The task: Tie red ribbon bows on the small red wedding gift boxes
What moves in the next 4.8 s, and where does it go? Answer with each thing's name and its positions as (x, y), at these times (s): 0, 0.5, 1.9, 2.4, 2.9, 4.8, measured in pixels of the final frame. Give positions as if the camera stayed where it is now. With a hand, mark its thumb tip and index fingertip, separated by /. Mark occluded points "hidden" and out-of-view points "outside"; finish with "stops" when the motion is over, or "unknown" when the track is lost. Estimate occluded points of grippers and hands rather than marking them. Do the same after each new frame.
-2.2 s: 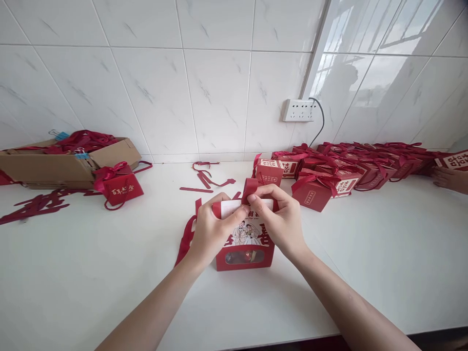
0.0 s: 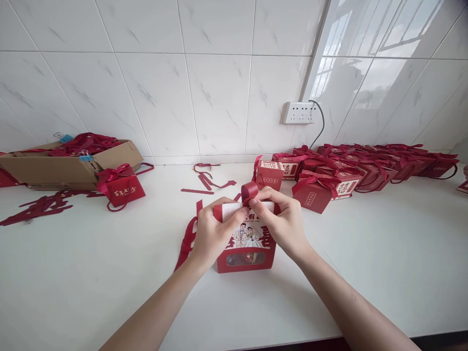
red wedding gift box with window, couple picture and loop handle: (246, 239) (246, 239) (266, 233) (262, 236) (246, 239) hidden
small red gift box with tied ribbon bow: hidden hidden outside outside outside (424, 194)
right hand: (251, 199)/(249, 206) (249, 202)/(243, 206) (241, 200)/(248, 185) (241, 200)/(250, 191) (375, 132)/(355, 137) (455, 187)/(455, 188)

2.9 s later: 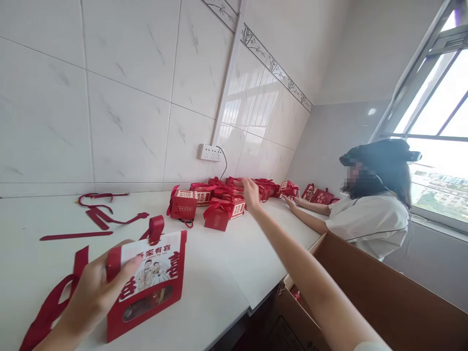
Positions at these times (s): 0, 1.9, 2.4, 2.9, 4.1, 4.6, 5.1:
small red gift box with tied ribbon bow: (289, 189) (272, 210) (269, 210) (261, 236) (234, 281) (240, 284) (243, 294)
right hand: (244, 179)/(237, 180) (280, 206)/(281, 206) (273, 208)/(276, 204) (272, 217)/(252, 220) (239, 255)/(228, 265) (258, 262)/(243, 278) (261, 285)/(251, 293)

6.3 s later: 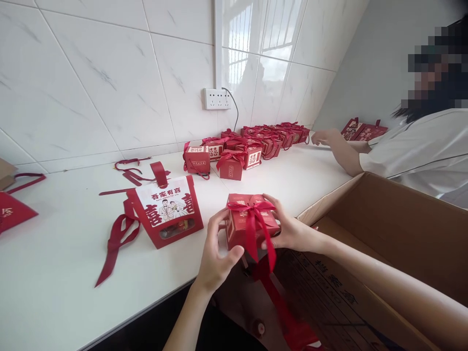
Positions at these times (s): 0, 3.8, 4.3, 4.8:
red wedding gift box with window, couple picture and loop handle: (168, 210) (148, 209) (147, 206) (154, 209)
right hand: (263, 247)/(260, 195) (157, 198)/(159, 189) (167, 182)/(167, 175) (173, 178)/(170, 179)

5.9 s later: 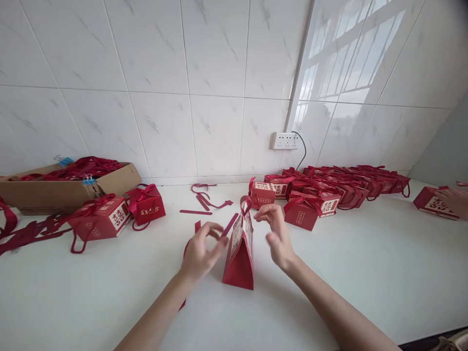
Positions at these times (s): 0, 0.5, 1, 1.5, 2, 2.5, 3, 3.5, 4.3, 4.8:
red wedding gift box with window, couple picture and loop handle: (240, 251) (241, 242) (264, 273) (262, 262) (248, 244) (247, 252) stops
left hand: (227, 237)/(220, 234) (227, 232)/(223, 218) (221, 229)/(226, 242) (247, 249)/(253, 245) (240, 235)/(229, 208) (245, 224)/(237, 230) (245, 222)/(236, 232) (247, 223)/(239, 226) (248, 222)/(236, 231) (245, 221)/(236, 233)
right hand: (263, 230)/(259, 215) (258, 214)/(258, 215) (264, 204)/(256, 215) (283, 200)/(254, 209) (258, 211)/(258, 214) (253, 220)/(249, 218) (252, 219)/(250, 221) (248, 207)/(246, 204) (254, 220)/(252, 216) (252, 221)/(253, 224)

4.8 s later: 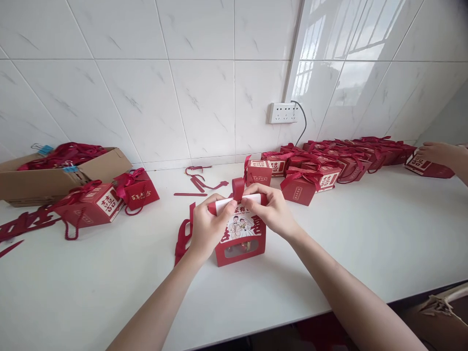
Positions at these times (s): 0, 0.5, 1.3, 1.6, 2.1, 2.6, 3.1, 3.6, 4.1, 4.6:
red wedding gift box with window, couple picture and loop handle: (240, 232) (241, 231) (241, 232) (241, 232) (241, 232) (241, 232) (236, 231) (238, 242) (239, 243) (237, 232)
left hand: (236, 201)/(227, 214) (234, 201)/(230, 211) (234, 201)/(231, 209) (235, 204)/(230, 211) (234, 201)/(228, 213) (232, 204)/(227, 214) (223, 215)/(220, 226) (218, 217)/(225, 232) (218, 221)/(215, 240) (222, 221)/(223, 221)
right hand: (243, 201)/(244, 204) (242, 201)/(243, 194) (243, 198)/(251, 198) (243, 199)/(250, 198) (243, 198)/(250, 197) (243, 199)/(245, 197) (243, 193)/(246, 204) (248, 195)/(246, 207) stops

